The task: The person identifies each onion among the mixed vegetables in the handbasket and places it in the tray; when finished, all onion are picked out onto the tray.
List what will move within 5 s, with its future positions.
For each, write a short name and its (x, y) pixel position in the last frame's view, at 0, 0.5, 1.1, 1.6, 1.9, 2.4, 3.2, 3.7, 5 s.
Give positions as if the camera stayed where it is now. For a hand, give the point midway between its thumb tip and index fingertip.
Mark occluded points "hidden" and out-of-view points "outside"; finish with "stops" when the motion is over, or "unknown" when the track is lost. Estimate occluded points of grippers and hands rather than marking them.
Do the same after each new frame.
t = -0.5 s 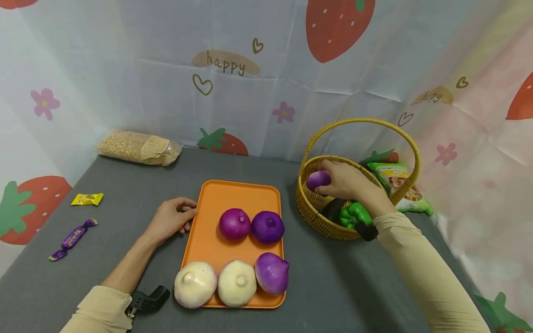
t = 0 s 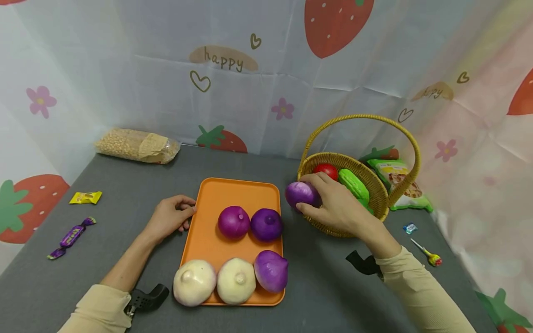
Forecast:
purple onion: (302, 195) (296, 207) (291, 218) (278, 222) (272, 227) (271, 227) (270, 227) (271, 227) hidden
dark violet onion: (266, 225) (266, 225) (266, 225) (247, 220) (241, 219) (238, 224) stops
magenta onion: (233, 222) (233, 222) (233, 222) (212, 220) (207, 220) (203, 223) stops
right hand: (293, 191) (284, 205) (280, 214) (272, 220) stops

